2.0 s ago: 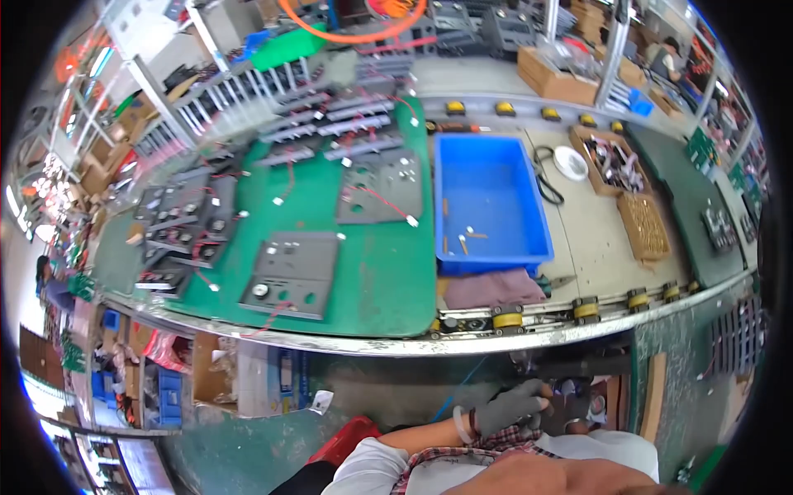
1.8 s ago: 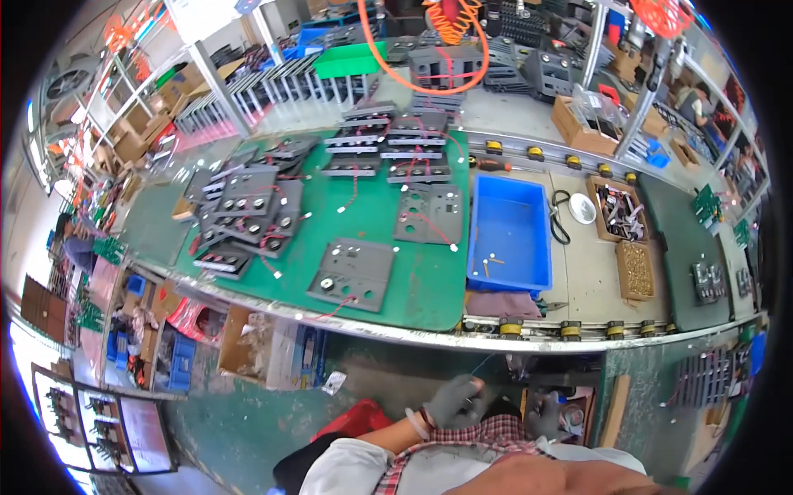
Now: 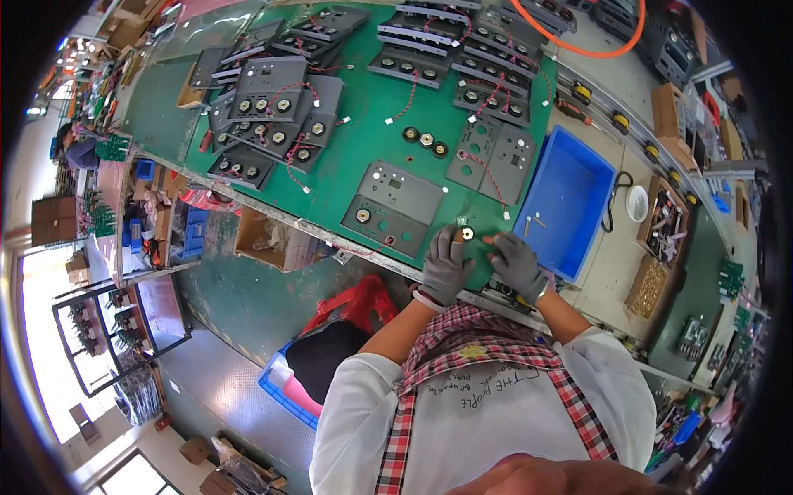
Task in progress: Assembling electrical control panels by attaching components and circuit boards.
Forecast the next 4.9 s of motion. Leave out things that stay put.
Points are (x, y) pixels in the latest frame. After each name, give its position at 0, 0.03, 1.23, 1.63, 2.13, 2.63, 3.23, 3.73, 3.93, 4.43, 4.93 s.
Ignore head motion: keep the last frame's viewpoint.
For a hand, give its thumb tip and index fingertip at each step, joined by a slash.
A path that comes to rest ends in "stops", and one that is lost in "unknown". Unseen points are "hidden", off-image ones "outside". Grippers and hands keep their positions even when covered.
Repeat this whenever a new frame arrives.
grey control panel with red wire: (393, 208) (393, 208) (393, 208) (393, 208) (393, 208) (393, 208) (398, 204) (390, 256) (387, 251) (404, 241) (433, 253)
round black terminal with nut: hidden hidden (446, 279) (418, 289) (410, 289) (389, 288) (387, 276) (389, 272) (384, 266) hidden hidden
left hand: (471, 261)/(459, 234) (470, 263)/(458, 236) (437, 279)/(444, 276) (400, 288)/(426, 286) (402, 281)/(426, 278) (381, 284)/(405, 279) (377, 274)/(385, 270) (386, 279)/(393, 267) (384, 284)/(387, 271) (379, 264)/(392, 249) (395, 270)/(412, 251)
right hand: (497, 253)/(496, 238) (495, 252)/(494, 238) (451, 289)/(460, 274) (437, 288)/(442, 266) (430, 296)/(419, 279) (404, 296)/(396, 277) (408, 187)/(406, 177) (397, 243)/(397, 235) (393, 240)/(391, 229) (395, 262)/(386, 248) (413, 273)/(409, 255)

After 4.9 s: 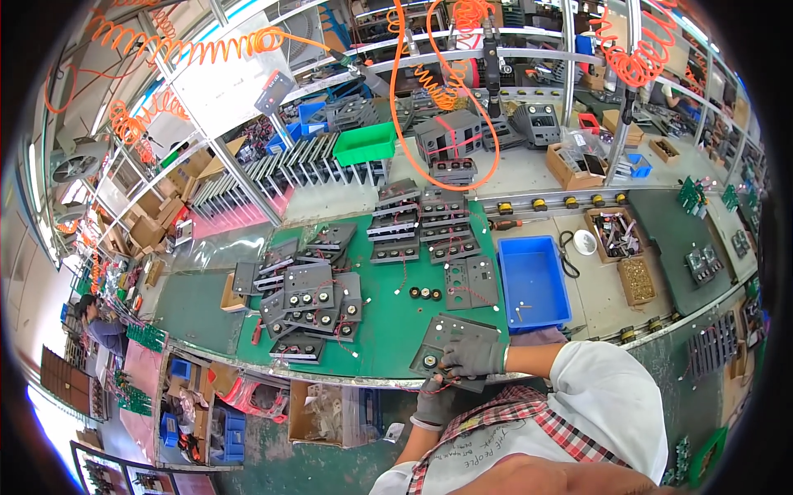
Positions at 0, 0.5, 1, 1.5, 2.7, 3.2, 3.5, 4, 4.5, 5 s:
grey control panel with red wire: (456, 350) (450, 335) (461, 338) (461, 328) (428, 356) stops
round black terminal with nut: (478, 333) (478, 333) (478, 333) (478, 333) (478, 333) (466, 335) (457, 350) (458, 365) (471, 381) (466, 387)
left hand: (437, 376)/(444, 364) (439, 366)/(446, 352) (449, 369)/(456, 354) (457, 362)/(463, 346) (438, 389)/(431, 385) (438, 405)/(433, 408) (451, 378)/(449, 375) (453, 367)/(458, 365) (452, 380)/(472, 375) (454, 385)/(470, 377)
right hand: (451, 374)/(443, 365) (456, 359)/(447, 354) (460, 361)/(465, 346) (470, 352)/(464, 345) (484, 318)/(485, 314) (472, 334)/(464, 329) (466, 350)/(453, 342) (466, 373)/(458, 355) (478, 374)/(474, 357) (478, 386)/(459, 381)

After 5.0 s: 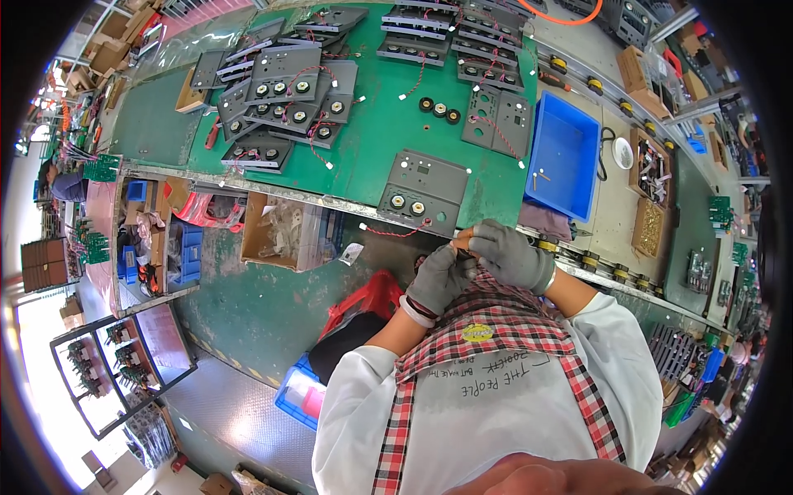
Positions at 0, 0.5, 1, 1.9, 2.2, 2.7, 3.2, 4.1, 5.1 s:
grey control panel with red wire: (423, 192) (423, 192) (423, 192) (423, 188) (409, 207) (408, 212) (413, 203) (421, 200) (433, 202)
round black terminal with nut: (418, 208) (418, 208) (418, 208) (418, 205) (404, 222) (401, 228) (402, 220) (408, 219) (420, 218)
round black terminal with nut: (463, 252) (460, 250) (455, 248) (435, 248) (429, 247) (420, 245) (424, 235) hidden hidden
left hand: (450, 244)/(471, 241) (444, 243)/(465, 238) (442, 238)/(461, 233) (419, 243)/(430, 242) (417, 243)/(426, 238) (411, 248)/(418, 242) (410, 242)/(420, 229) (414, 241)/(427, 229) (425, 240)/(437, 226)
right hand: (479, 259)/(460, 245) (473, 256)/(463, 240) (466, 249)/(456, 236) (449, 184)/(447, 175) (434, 207)/(430, 197) (434, 219)/(430, 206) (433, 226)/(429, 216) (427, 240)/(425, 229) (437, 235)/(441, 230)

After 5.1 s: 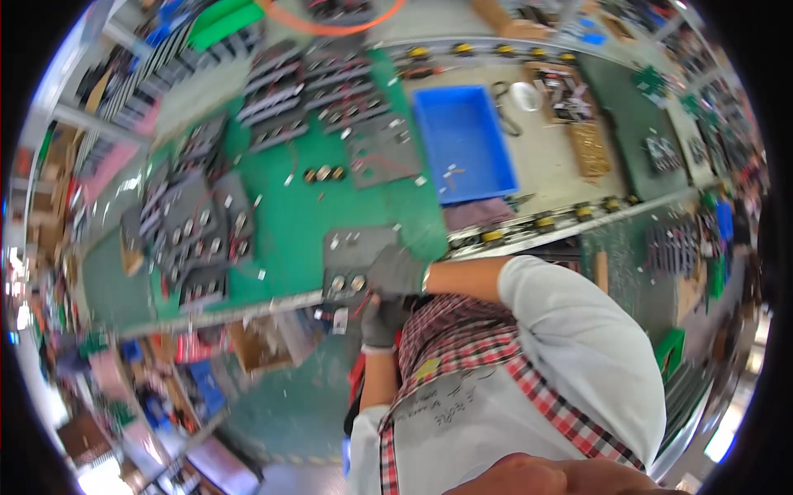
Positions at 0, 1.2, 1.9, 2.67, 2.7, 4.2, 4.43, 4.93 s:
grey control panel with red wire: (361, 264) (357, 260) (357, 258) (327, 262) (321, 260) (286, 246) stops
round black terminal with nut: (358, 283) (358, 283) (358, 281) (323, 281) (317, 279) (286, 264) stops
round black terminal with nut: hidden hidden hidden (347, 281) (341, 277) (306, 257) stops
round black terminal with brass center: (311, 176) (311, 176) (311, 176) (311, 176) (311, 176) (383, 202) (388, 210) (365, 244)
left hand: (373, 300)/(379, 279) (370, 299)/(377, 284) (365, 297)/(374, 278) (340, 292)/(345, 282) (336, 291)/(341, 283) (393, 212)/(382, 201) (391, 219)/(378, 212) (352, 254)/(365, 238)
right hand: (382, 289)/(383, 282) (367, 288)/(365, 275) (373, 279)/(375, 270) (413, 174)/(415, 155) (413, 169)/(417, 150) (392, 193)/(378, 198) (398, 211)/(388, 200) (392, 221)/(387, 204)

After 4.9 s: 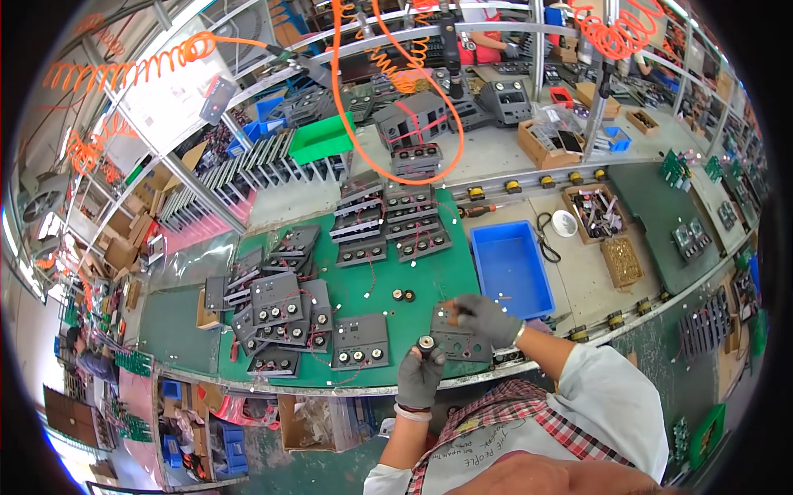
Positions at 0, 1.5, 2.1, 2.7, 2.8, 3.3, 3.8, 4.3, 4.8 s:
grey control panel with red wire: (462, 332) (462, 332) (462, 332) (457, 347) (455, 367) (452, 378) (451, 374) (453, 365) (451, 361)
round black terminal with brass center: (426, 345) (427, 368) (428, 374) (438, 403) (437, 401) (434, 391) (433, 388) stops
left hand: (415, 351)/(427, 341) (418, 366)/(430, 355) (419, 372)/(431, 356) (431, 407)/(436, 401) (431, 403)/(437, 397) (427, 394)/(436, 384) (412, 391)/(428, 378) (417, 390)/(432, 378) (418, 388)/(431, 377)
right hand: (448, 329)/(446, 317) (441, 367)/(424, 358) (439, 378)/(428, 367) (444, 357)/(438, 350) (444, 373)/(436, 366) (448, 382)/(437, 378) (441, 393)/(433, 388) (445, 387)/(438, 381) (443, 384)/(438, 378)

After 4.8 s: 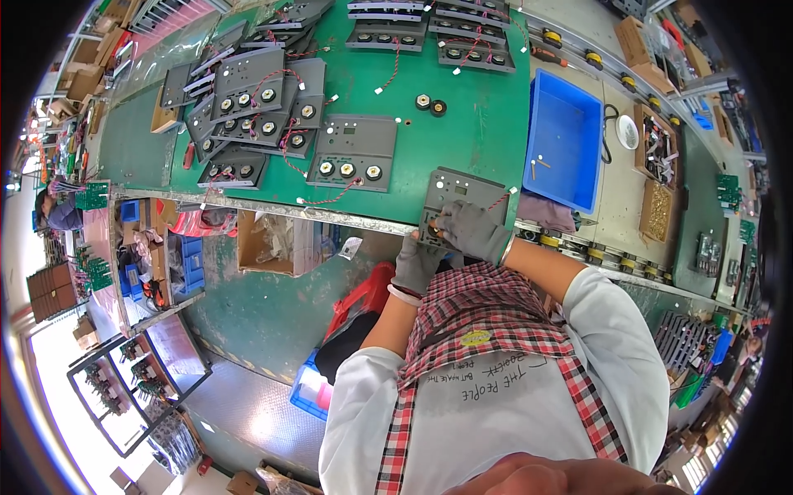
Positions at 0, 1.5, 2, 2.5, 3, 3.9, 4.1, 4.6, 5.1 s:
grey control panel with red wire: (463, 212) (465, 212) (464, 210) (461, 209) (450, 196) (460, 188) stops
round black terminal with brass center: (432, 230) (435, 228) (438, 226) (437, 226) (422, 211) stops
round black terminal with brass center: (439, 108) (439, 108) (439, 108) (439, 108) (439, 108) (464, 199) (449, 223) (449, 228) (446, 237)
left hand: (413, 231)/(431, 220) (415, 230)/(433, 220) (414, 229)/(433, 219) (413, 230)/(430, 218) (404, 213)/(415, 212) (447, 208)/(455, 199) (444, 222)/(457, 206) (430, 225)/(450, 210) (428, 233)/(446, 214)
right hand: (443, 235)/(439, 225) (436, 218)/(450, 217) (441, 219)/(449, 218) (445, 216)/(456, 213) (446, 121)/(452, 102) (460, 208)/(465, 189) (453, 220)/(456, 204) (458, 233)/(447, 212) (453, 246)/(446, 224)

